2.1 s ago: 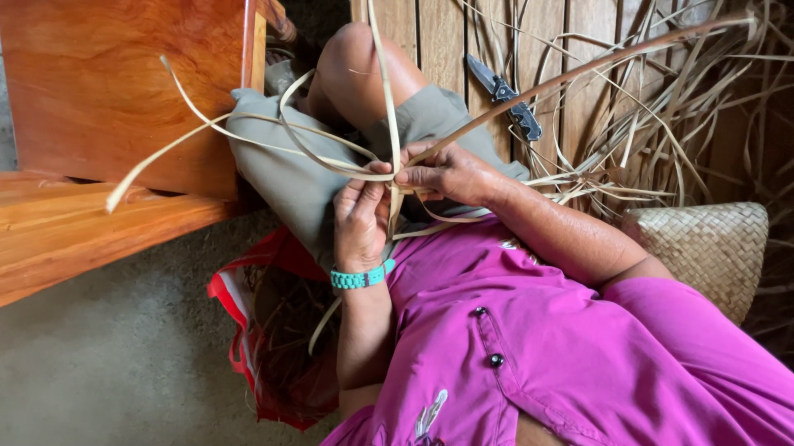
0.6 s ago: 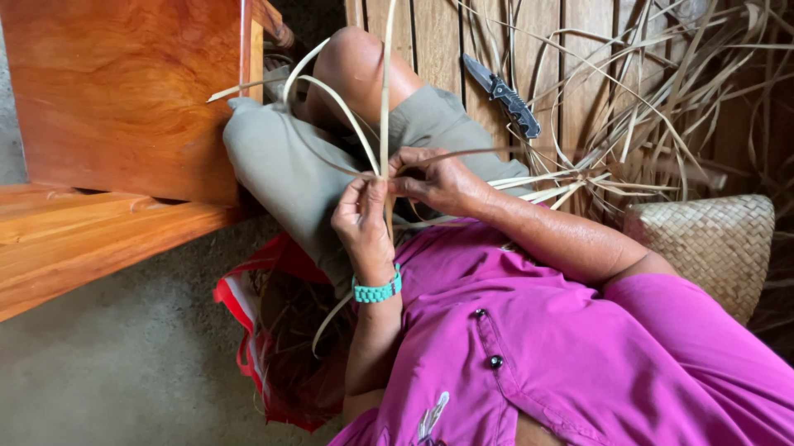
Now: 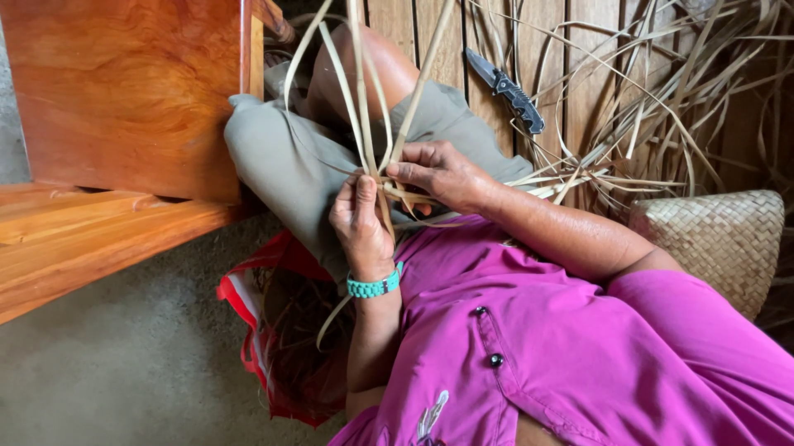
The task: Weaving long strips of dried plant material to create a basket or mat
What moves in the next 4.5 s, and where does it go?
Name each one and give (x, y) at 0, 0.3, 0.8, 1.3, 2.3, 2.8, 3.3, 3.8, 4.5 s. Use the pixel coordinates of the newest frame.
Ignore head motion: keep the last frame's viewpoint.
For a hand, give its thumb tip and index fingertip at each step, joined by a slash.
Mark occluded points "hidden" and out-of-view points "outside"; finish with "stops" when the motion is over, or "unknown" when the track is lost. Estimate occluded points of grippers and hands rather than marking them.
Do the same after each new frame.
partly woven bunch of dried leaf strips: (380, 182) (381, 182) (380, 186) (394, 186) (392, 197) (397, 195) (395, 195) stops
left hand: (367, 176)/(369, 174) (368, 177)/(372, 178) (368, 179)/(372, 179) (385, 184)/(388, 186) (383, 191)/(386, 189) (390, 191)/(394, 191) (389, 192)/(391, 189) (382, 200)/(382, 194) (382, 191)/(381, 183)
right hand: (389, 168)/(392, 179) (392, 167)/(398, 180) (398, 188)/(402, 187) (392, 169)/(397, 172) (405, 189)/(420, 204) (403, 178)/(403, 177) (404, 190)/(406, 188) (400, 187)/(400, 188) (402, 182)/(402, 183)

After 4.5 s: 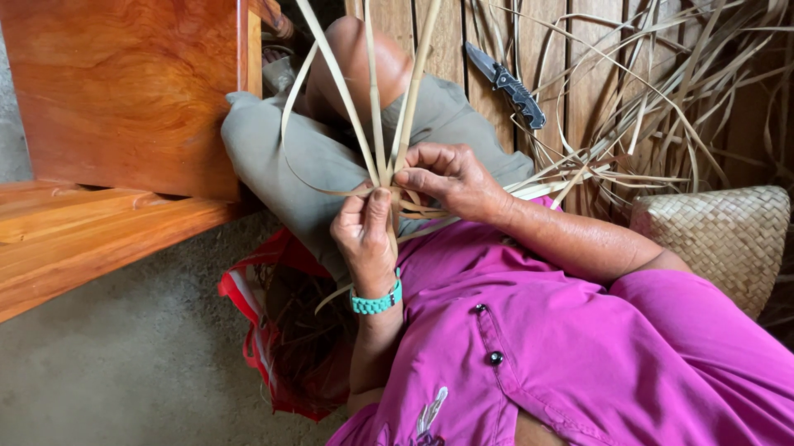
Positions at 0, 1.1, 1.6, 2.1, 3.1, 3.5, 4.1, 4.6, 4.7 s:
left hand: (383, 189)/(382, 180) (379, 190)/(381, 182) (378, 185)/(379, 181) (377, 183)/(379, 180) (382, 199)/(390, 191) (387, 195)/(388, 190) (366, 193)/(385, 197) (387, 197)/(384, 189) (391, 198)/(391, 195)
right hand: (403, 179)/(402, 180) (398, 170)/(397, 171) (402, 177)/(401, 181) (402, 208)/(411, 171) (405, 208)/(408, 210) (409, 203)/(409, 211) (405, 204)/(407, 208) (401, 200)/(402, 204) (400, 201)/(401, 203)

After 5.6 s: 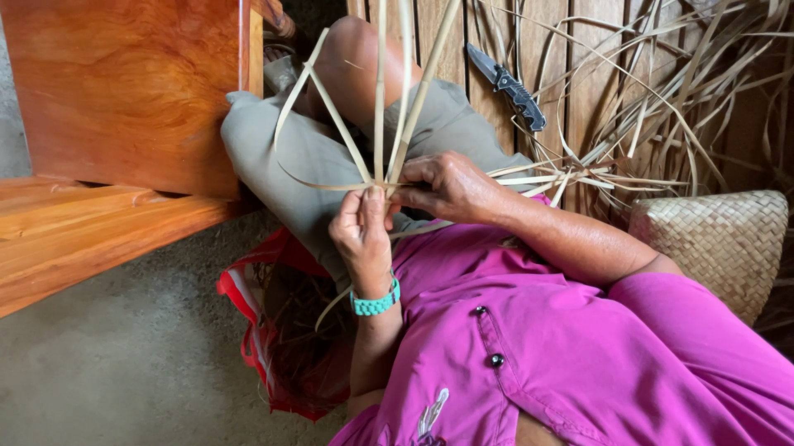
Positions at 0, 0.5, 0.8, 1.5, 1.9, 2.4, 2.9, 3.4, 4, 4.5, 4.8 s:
left hand: (376, 188)/(390, 199) (370, 189)/(384, 199) (374, 187)/(387, 198) (363, 189)/(381, 196) (374, 190)/(385, 182) (376, 190)/(388, 185) (380, 191)/(394, 191) (384, 189)/(396, 192) (372, 185)/(383, 189) (370, 190)/(379, 192) (374, 185)/(383, 186)
right hand: (395, 203)/(403, 207) (397, 177)/(395, 181) (398, 170)/(394, 172) (396, 189)/(398, 186) (397, 198)/(400, 183) (402, 198)/(403, 195) (406, 193)/(410, 194) (402, 185)/(405, 191) (402, 176)/(404, 179) (397, 170)/(397, 173) (390, 169)/(390, 170)

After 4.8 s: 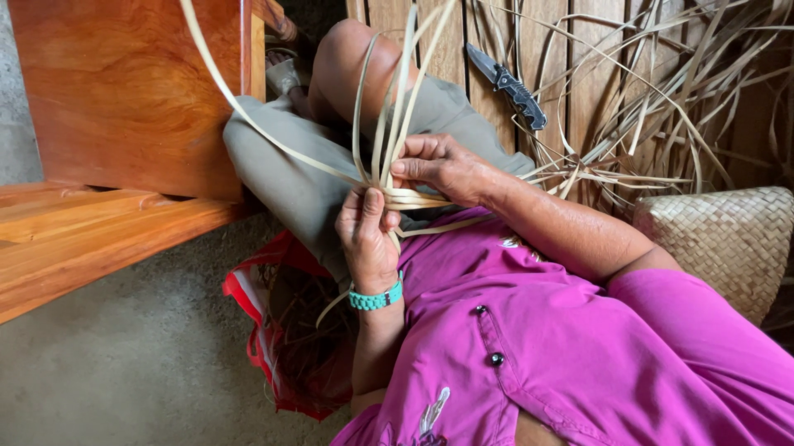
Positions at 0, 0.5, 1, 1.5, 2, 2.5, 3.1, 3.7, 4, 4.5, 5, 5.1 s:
left hand: (374, 185)/(382, 186) (377, 187)/(384, 189) (381, 190)/(387, 196) (383, 188)/(383, 184) (375, 190)/(378, 191) (372, 191)/(376, 193) (376, 189)/(376, 189) (365, 191)/(368, 193) (365, 194)/(371, 196) (362, 194)/(370, 195) (377, 197)/(384, 198) (380, 196)/(387, 197)
right hand: (390, 169)/(390, 170) (388, 172)/(388, 167) (399, 182)/(400, 175) (398, 192)/(400, 193) (403, 195)/(399, 191) (404, 201)/(406, 191) (384, 186)/(385, 180) (398, 176)/(397, 179) (397, 185)/(395, 179) (410, 223)/(404, 212) (397, 188)/(392, 180) (393, 185)/(388, 179)

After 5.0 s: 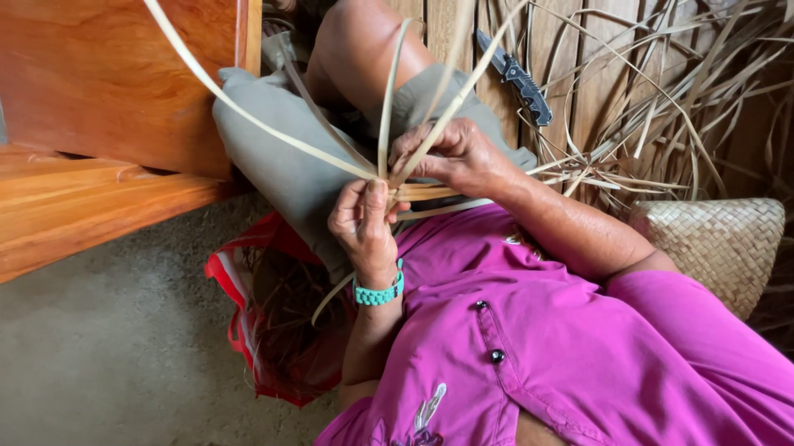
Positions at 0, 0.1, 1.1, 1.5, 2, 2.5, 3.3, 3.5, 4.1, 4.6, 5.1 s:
left hand: (379, 183)/(386, 186) (382, 183)/(388, 185) (367, 182)/(384, 179) (391, 183)/(389, 170) (374, 182)/(388, 175) (388, 184)/(391, 175) (387, 179)/(390, 182) stops
right hand: (402, 175)/(397, 167) (397, 172)/(393, 166) (404, 189)/(405, 191) (402, 188)/(402, 183) (404, 183)/(402, 185) (403, 186)/(404, 188) (407, 178)/(404, 186) (411, 176)/(408, 180) (414, 176)/(409, 176) (408, 201)/(406, 190) (405, 189)/(406, 186)

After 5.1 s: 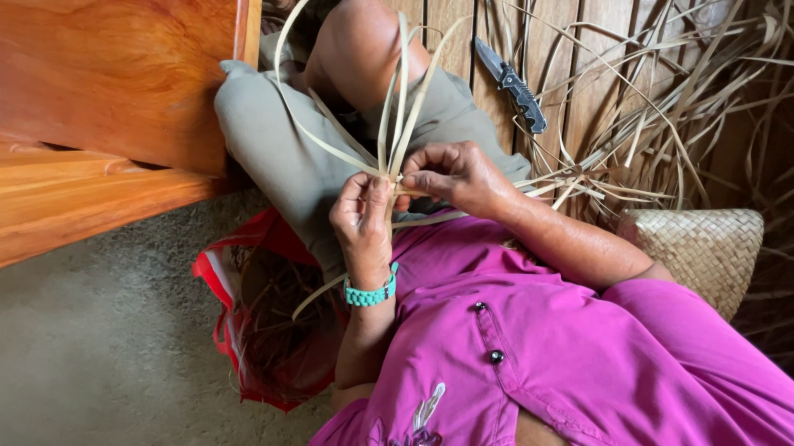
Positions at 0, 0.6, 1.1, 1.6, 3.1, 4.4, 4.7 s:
right hand: (403, 188)/(403, 185) (400, 201)/(400, 186) (403, 189)/(405, 186) (396, 190)/(397, 182) (411, 184)/(415, 186) (406, 170)/(407, 179) (407, 169)/(403, 178)

